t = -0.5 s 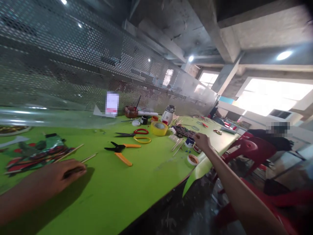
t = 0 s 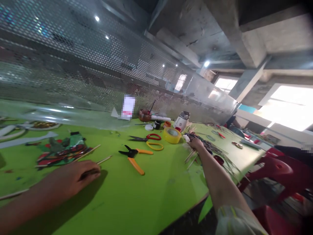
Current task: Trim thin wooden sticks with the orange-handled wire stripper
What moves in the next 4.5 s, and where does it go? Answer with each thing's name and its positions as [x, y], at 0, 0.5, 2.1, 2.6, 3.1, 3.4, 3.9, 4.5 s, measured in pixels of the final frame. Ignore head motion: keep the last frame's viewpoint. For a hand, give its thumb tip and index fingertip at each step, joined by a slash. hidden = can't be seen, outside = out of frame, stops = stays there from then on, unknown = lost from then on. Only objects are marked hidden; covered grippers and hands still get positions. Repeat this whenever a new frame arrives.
orange-handled wire stripper: [133, 153] [133, 153] [133, 153] [133, 153] [133, 153] [133, 153] [129, 159] [127, 165]
small black wheel: hidden [190, 137] [140, 132] stops
left hand: [97, 173]/[98, 174] [98, 174]/[96, 177] [97, 175]/[95, 181] unknown
right hand: [188, 141]/[191, 138] [189, 140]/[192, 139] [141, 130]/[143, 128] [142, 129]/[144, 127] [137, 144]/[138, 141] [137, 144]/[139, 141] [139, 158]/[140, 158] [134, 150]/[135, 147]

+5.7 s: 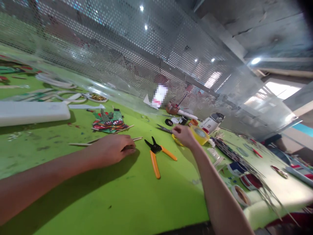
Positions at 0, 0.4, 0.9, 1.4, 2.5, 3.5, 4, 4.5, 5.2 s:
orange-handled wire stripper: [156, 149] [156, 149] [156, 149] [156, 149] [156, 149] [156, 149] [156, 149] [165, 147] [150, 147]
left hand: [134, 148]/[133, 152] [135, 148]/[138, 149] [140, 150]/[146, 148] [136, 148]/[138, 152] [135, 149]/[137, 150] [139, 141]/[136, 145] [134, 135]/[132, 139] [133, 134]/[132, 138] [133, 133]/[129, 139]
right hand: [169, 131]/[170, 132] [160, 139]/[161, 140] [143, 149]/[144, 150] [142, 149]/[139, 147] unknown

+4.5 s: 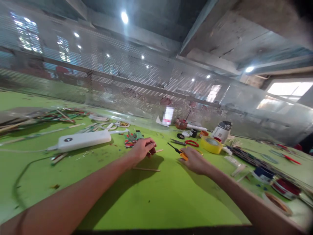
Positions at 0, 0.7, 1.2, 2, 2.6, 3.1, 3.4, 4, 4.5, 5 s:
orange-handled wire stripper: [181, 153] [170, 152] [171, 153] [171, 153] [172, 153] [171, 152] [171, 152] [169, 154] stops
left hand: [155, 144]/[155, 147] [155, 143]/[153, 148] [156, 145]/[153, 149] [156, 146]/[153, 150] [157, 146]/[154, 150] [158, 145]/[156, 152] [157, 146]/[154, 152] [155, 150]/[155, 156] [154, 150]/[154, 156] [156, 147]/[153, 152]
right hand: [181, 160]/[181, 159] [166, 157]/[170, 157] [170, 157]/[170, 156] [172, 158]/[169, 157] [173, 157]/[171, 158] [176, 158]/[171, 151] [178, 159]/[171, 151] [176, 157]/[170, 152] [170, 161]/[169, 158] [175, 162]/[170, 159]

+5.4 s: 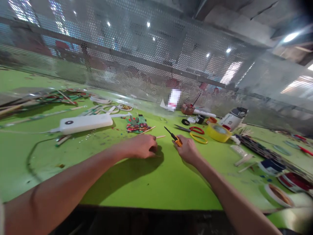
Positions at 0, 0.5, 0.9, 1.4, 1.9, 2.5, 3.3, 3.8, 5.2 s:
orange-handled wire stripper: [176, 139] [174, 140] [201, 156] [203, 161] [202, 162] [201, 162] [198, 164] [200, 167] [194, 159]
thin wooden stick: [149, 153] [146, 152] [141, 149] hidden hidden hidden hidden hidden hidden
left hand: [155, 153]/[154, 153] [153, 133]/[155, 134] [163, 139]/[167, 143] [169, 152]/[175, 156] [170, 152]/[172, 159] [171, 154]/[172, 160] [172, 153]/[163, 164] [172, 153]/[168, 163] [174, 150]/[166, 158]
right hand: [176, 143]/[174, 142] [175, 145]/[173, 144] [214, 165]/[197, 150] [227, 172]/[203, 156] [224, 172]/[203, 157] [225, 171]/[204, 157] [219, 173]/[201, 165] [216, 177]/[209, 181] [214, 168]/[196, 149]

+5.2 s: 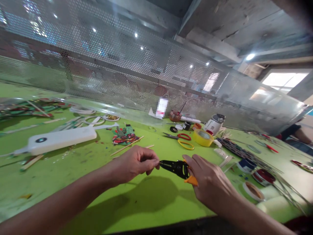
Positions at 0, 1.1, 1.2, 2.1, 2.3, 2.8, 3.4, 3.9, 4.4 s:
orange-handled wire stripper: [182, 169] [183, 164] [183, 164] [190, 173] [190, 173] [190, 174] [190, 174] [193, 175] [193, 176]
left hand: [161, 163]/[154, 172] [159, 165]/[157, 173] [159, 166]/[157, 173] [161, 176]/[163, 181] [161, 178]/[158, 188] [163, 178]/[156, 191] [162, 179]/[164, 186] [161, 180]/[166, 188] [161, 183]/[167, 189]
right hand: [199, 176]/[182, 159] [195, 163]/[185, 153] [198, 162]/[186, 156] [210, 175]/[195, 167] [208, 176]/[194, 167] [210, 176]/[195, 169] [214, 173]/[199, 173] [219, 174]/[203, 174] [218, 175]/[204, 176]

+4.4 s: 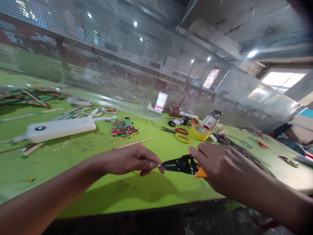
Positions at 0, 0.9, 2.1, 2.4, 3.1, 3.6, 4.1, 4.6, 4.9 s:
orange-handled wire stripper: [188, 164] [185, 165] [162, 148] [157, 145] [155, 144] [156, 144] [150, 153] stops
thin wooden stick: hidden hidden [115, 164] [112, 163] [119, 160] [123, 157] [109, 155] hidden hidden
left hand: [159, 169]/[163, 175] [160, 168]/[159, 174] [151, 138]/[145, 146] [148, 135]/[139, 143] [145, 137]/[137, 143] [144, 132]/[140, 140] [144, 148]/[148, 151] [144, 147]/[149, 149] [145, 146]/[149, 149]
right hand: [211, 164]/[198, 165] [198, 169]/[189, 162] [170, 151]/[162, 140] [165, 147]/[157, 137] [155, 152]/[154, 138] [163, 148]/[157, 144] [155, 157]/[151, 149] [155, 155]/[151, 147] [151, 157]/[153, 144]

